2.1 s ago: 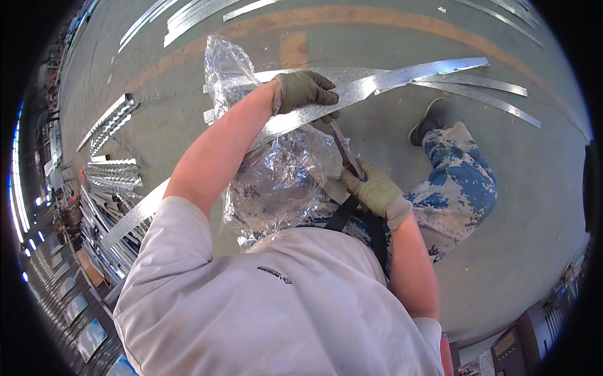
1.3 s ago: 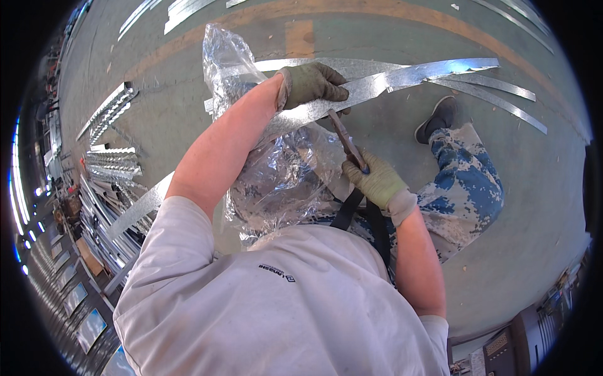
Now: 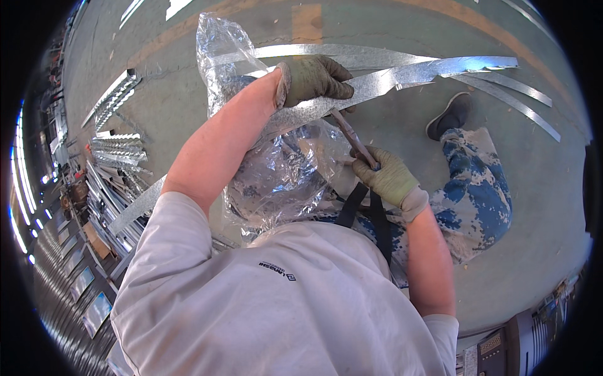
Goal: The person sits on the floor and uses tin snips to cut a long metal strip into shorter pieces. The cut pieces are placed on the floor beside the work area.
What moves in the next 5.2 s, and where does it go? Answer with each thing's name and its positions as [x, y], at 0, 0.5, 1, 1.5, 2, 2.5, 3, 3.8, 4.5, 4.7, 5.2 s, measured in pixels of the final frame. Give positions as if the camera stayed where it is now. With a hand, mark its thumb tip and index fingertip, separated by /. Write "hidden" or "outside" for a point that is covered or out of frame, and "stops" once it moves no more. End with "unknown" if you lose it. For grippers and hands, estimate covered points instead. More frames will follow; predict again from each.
long notched metal strip: [312, 109] [310, 110] [308, 107] [318, 101] [318, 101] [318, 104] [317, 98] [306, 101] [342, 96] [348, 94] [350, 96]
metal pliers (snips): [359, 146] [356, 149] [353, 148] [364, 151] [364, 145] [364, 143] [373, 134] [384, 133] [420, 124] [380, 149] [371, 150]
left hand: [357, 98]/[352, 86] [355, 95]/[350, 87] [352, 87]/[351, 82] [360, 87]/[354, 78] [359, 88]/[355, 80] [360, 88]/[355, 81] [368, 85]/[362, 79] [353, 84]/[345, 74] [347, 105]/[343, 103] [347, 102]/[347, 98] [360, 96]/[362, 92]
right hand: [354, 165]/[356, 157] [354, 170]/[345, 168] [354, 169]/[335, 171] [355, 166]/[351, 159] [352, 164]/[350, 154] [351, 163]/[353, 150] [365, 157]/[383, 141] [377, 156]/[390, 140] [412, 146]/[424, 139] [376, 168]/[379, 163] [364, 169]/[367, 166]

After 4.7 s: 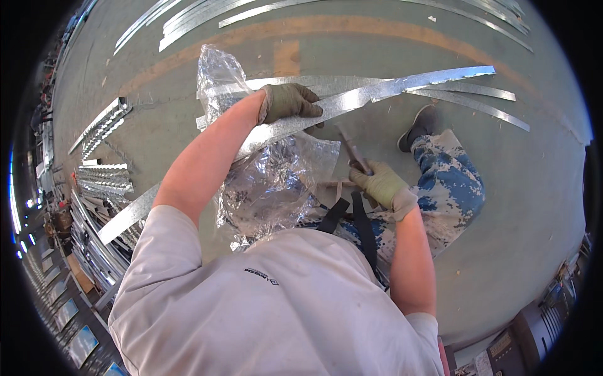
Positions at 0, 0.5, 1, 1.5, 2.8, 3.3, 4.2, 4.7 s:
long notched metal strip: [324, 109] [326, 112] [326, 115] [328, 115] [330, 114] [334, 107] [337, 105] [340, 104]
left hand: [324, 114]/[324, 113] [334, 111]/[336, 109] [336, 112]/[340, 108] [336, 111]/[339, 106] [336, 111]/[339, 106] [336, 107]/[339, 103] [337, 105]/[334, 99] [343, 101]/[342, 99]
right hand: [353, 172]/[355, 171] [342, 173]/[345, 173] [341, 170]/[343, 166] [342, 169]/[343, 165] [344, 170]/[336, 170] [345, 163]/[327, 170] [343, 164]/[343, 159] [344, 162]/[348, 151]

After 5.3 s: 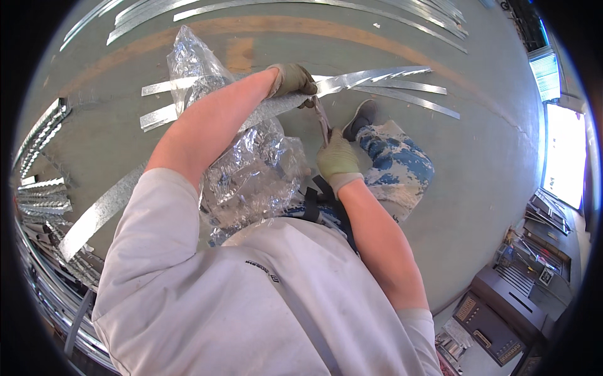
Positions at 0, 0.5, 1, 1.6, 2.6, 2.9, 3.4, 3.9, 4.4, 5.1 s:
long notched metal strip: [305, 95] [304, 101] [317, 87] [319, 90] [316, 93] [315, 93] [315, 93] [314, 93] [316, 94] [322, 88]
metal pliers (snips): [325, 128] [321, 133] [348, 115] [323, 140] [309, 142] [310, 141] [311, 143] [308, 141] [311, 139] [315, 143]
left hand: [315, 92]/[314, 93] [312, 97]/[306, 98] [306, 93]/[291, 91] [303, 98]/[295, 96] [305, 101]/[294, 96] [302, 102]/[293, 96] [297, 102]/[289, 97] [297, 103]/[289, 100] [295, 102]/[290, 101] [297, 102]/[298, 94]
right hand: [323, 147]/[333, 135] [317, 150]/[327, 138] [344, 133]/[352, 119] [319, 154]/[317, 157] [305, 153]/[303, 152] [307, 154]/[304, 151] [309, 154]/[303, 144] [309, 158]/[296, 151] [316, 152]/[296, 153] [314, 149]/[299, 150]

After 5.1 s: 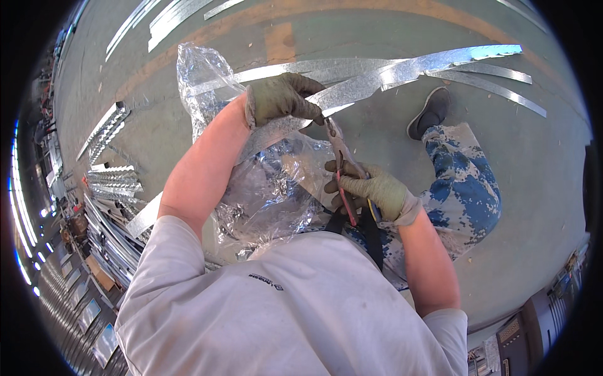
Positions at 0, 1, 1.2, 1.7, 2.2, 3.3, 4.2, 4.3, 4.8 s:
long notched metal strip: [356, 89] [356, 88] [358, 87] [356, 86] [358, 83] [394, 75] [370, 88] stops
metal pliers (snips): [347, 164] [349, 160] [343, 155] [349, 146] [353, 130] [388, 115] [337, 166] stops
left hand: [319, 114]/[327, 99] [320, 121]/[328, 101] [319, 118]/[329, 99] [323, 118]/[332, 95] [326, 112]/[339, 94] [315, 100]/[308, 85] [317, 111]/[316, 105] [315, 111]/[315, 104] [316, 116]/[317, 109]
right hand: [339, 178]/[330, 169] [338, 181]/[333, 160] [331, 178]/[329, 157] [343, 164]/[356, 138] [352, 162]/[371, 140] [382, 143]/[399, 116] [333, 189]/[338, 184] [331, 188]/[335, 181] [332, 186]/[337, 167]

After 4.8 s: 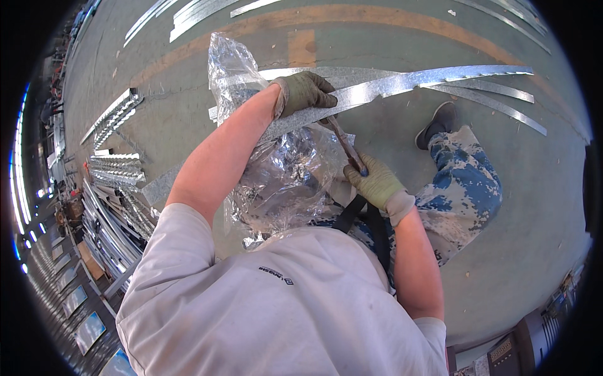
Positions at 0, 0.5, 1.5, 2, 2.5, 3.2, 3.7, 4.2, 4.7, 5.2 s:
metal pliers (snips): [351, 152] [349, 152] [347, 150] [347, 147] [355, 153] [354, 147] [353, 145] [355, 135] stops
left hand: [336, 105]/[336, 101] [336, 105]/[334, 97] [337, 105]/[332, 101] [333, 104]/[333, 101] [334, 98]/[333, 88] [336, 99]/[335, 92] [339, 98]/[339, 97] [343, 98]/[344, 98] [343, 101]/[341, 96] [340, 82]/[338, 71]
right hand: [345, 170]/[350, 157] [342, 168]/[346, 156] [343, 167]/[336, 167] [348, 165]/[329, 174] [348, 162]/[340, 161] [345, 160]/[343, 157] [343, 162]/[340, 151] [351, 159]/[363, 148] [355, 156]/[370, 145] [357, 156]/[366, 145]

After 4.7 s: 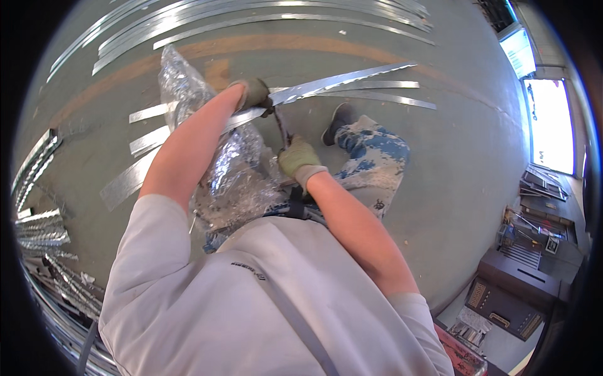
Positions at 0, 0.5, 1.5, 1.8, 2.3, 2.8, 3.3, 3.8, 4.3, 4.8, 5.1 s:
long notched metal strip: [301, 91] [309, 90] [320, 89] [319, 87] [319, 87] [318, 88] [320, 88] [317, 87] [317, 84] stops
metal pliers (snips): [284, 132] [283, 134] [310, 125] [286, 145] [280, 144] [280, 144] [278, 148] [281, 149] [283, 147] stops
left hand: [267, 111]/[263, 108] [267, 92]/[263, 86] [264, 110]/[252, 107] [261, 112]/[250, 111] [261, 113]/[251, 113] [261, 113]/[250, 113] [273, 115]/[269, 117] [272, 115]/[268, 113] [275, 112]/[271, 109] stops
right hand: [284, 151]/[293, 142] [286, 152]/[290, 143] [309, 139]/[313, 131] [287, 157]/[286, 161] [280, 156]/[280, 161] [280, 155]/[278, 157] [281, 161]/[277, 159] [282, 158]/[279, 157] [287, 156]/[284, 158] [289, 154]/[282, 164] [289, 153]/[277, 166]

